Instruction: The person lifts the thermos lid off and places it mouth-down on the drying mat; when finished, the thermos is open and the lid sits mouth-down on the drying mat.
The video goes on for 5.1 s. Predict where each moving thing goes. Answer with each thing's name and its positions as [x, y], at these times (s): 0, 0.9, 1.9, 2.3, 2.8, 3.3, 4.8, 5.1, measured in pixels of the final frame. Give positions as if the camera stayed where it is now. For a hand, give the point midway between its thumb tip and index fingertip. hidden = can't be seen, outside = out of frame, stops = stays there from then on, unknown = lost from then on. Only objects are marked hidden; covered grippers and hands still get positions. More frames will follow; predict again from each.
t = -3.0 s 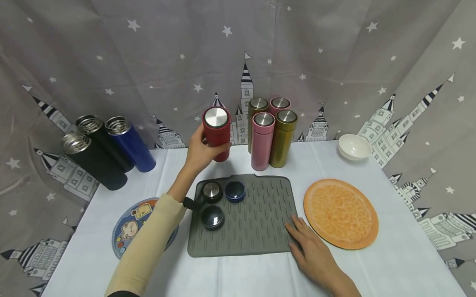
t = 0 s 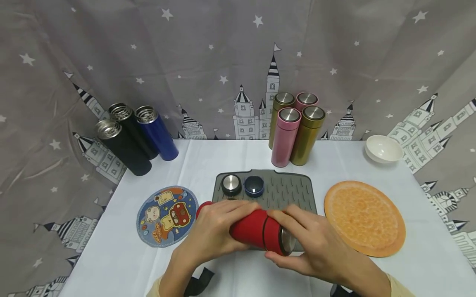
red thermos body: [234, 221] [233, 221] [232, 221] [227, 223] [228, 224] [228, 224] [195, 213] [192, 211]
red thermos lid with steel top: [278, 237] [276, 225] [273, 223] [271, 224] [274, 226] [269, 224] [256, 209] [256, 209]
left hand: [251, 225] [247, 221] [243, 221] [240, 222] [241, 224] [237, 223] [194, 212] [189, 210]
right hand: [256, 234] [260, 217] [258, 230] [258, 215] [253, 220] [252, 233] [244, 210] [243, 208]

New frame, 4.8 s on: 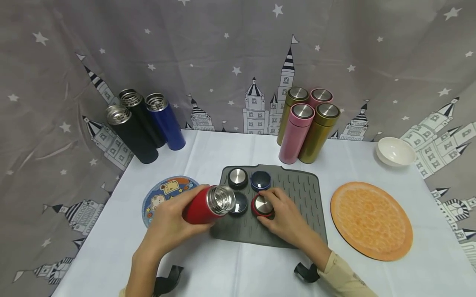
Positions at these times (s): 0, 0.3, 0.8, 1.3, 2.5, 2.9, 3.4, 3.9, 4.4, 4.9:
red thermos body: [204, 206] [200, 204] [193, 199] [188, 192] [163, 146] [163, 142] [159, 140] stops
left hand: [202, 205] [197, 202] [192, 197] [187, 190] [154, 139] [154, 134] [150, 134] [158, 154] [200, 164] [254, 141]
right hand: [251, 205] [249, 204] [249, 204] [250, 205] [306, 235] [301, 240] stops

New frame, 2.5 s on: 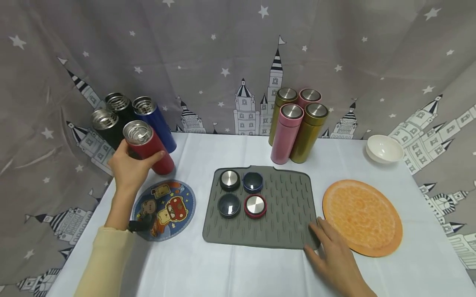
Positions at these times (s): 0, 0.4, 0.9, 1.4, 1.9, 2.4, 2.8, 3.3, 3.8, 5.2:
pink thermos body: [284, 140] [284, 140] [284, 140] [284, 140] [284, 140] [284, 140] [284, 140] [285, 142] [285, 146] [242, 164]
pink thermos lid with steel top: [291, 114] [291, 114] [291, 114] [291, 114] [291, 114] [291, 114] [291, 114] [291, 116] [292, 124] [292, 171]
left hand: [142, 143] [142, 138] [138, 137] [147, 157] [191, 167] [244, 143] [269, 134] [277, 128] [283, 136] [263, 167]
right hand: [298, 235] [294, 240] [294, 238] [295, 237] [293, 238] [294, 238] [295, 238] [294, 237] [295, 237] [301, 197]

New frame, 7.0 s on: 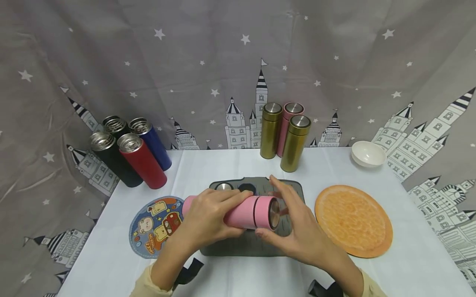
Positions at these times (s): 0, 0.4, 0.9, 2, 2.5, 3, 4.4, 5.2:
pink thermos body: [221, 210] [221, 212] [217, 217] [213, 219] [216, 221] [219, 232] [209, 220] [209, 223]
pink thermos lid with steel top: [268, 212] [269, 217] [258, 218] [255, 220] [254, 221] [252, 234] [274, 188] [268, 191]
left hand: [240, 212] [241, 215] [234, 218] [230, 218] [230, 221] [229, 234] [211, 221] [211, 223]
right hand: [253, 204] [252, 208] [245, 223] [241, 221] [249, 226] [245, 239] [262, 188] [257, 191]

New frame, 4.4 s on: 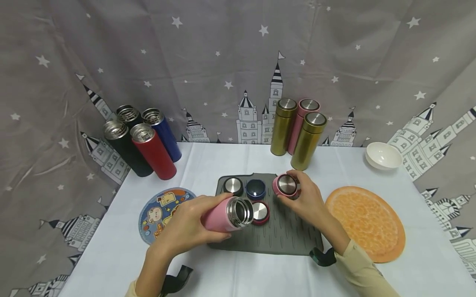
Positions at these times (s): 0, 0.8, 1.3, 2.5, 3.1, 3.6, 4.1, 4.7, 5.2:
pink thermos body: [221, 215] [220, 218] [208, 205] [188, 154] [191, 140] [188, 140] stops
left hand: [223, 216] [222, 218] [209, 204] [178, 148] [182, 130] [176, 129] [175, 127] [173, 131] [171, 134]
right hand: [274, 185] [267, 188] [270, 189] [295, 241] stops

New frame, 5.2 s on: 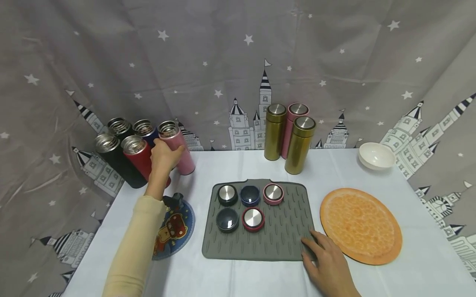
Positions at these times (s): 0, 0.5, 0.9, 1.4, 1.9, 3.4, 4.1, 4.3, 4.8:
gold thermos with lid: [274, 132] [274, 132] [274, 132] [274, 132] [274, 132] [268, 139] [261, 152] [252, 155] [236, 164]
left hand: [163, 143] [168, 152] [183, 166] [226, 147] [247, 130] [264, 136] [257, 151] [248, 155] [236, 164]

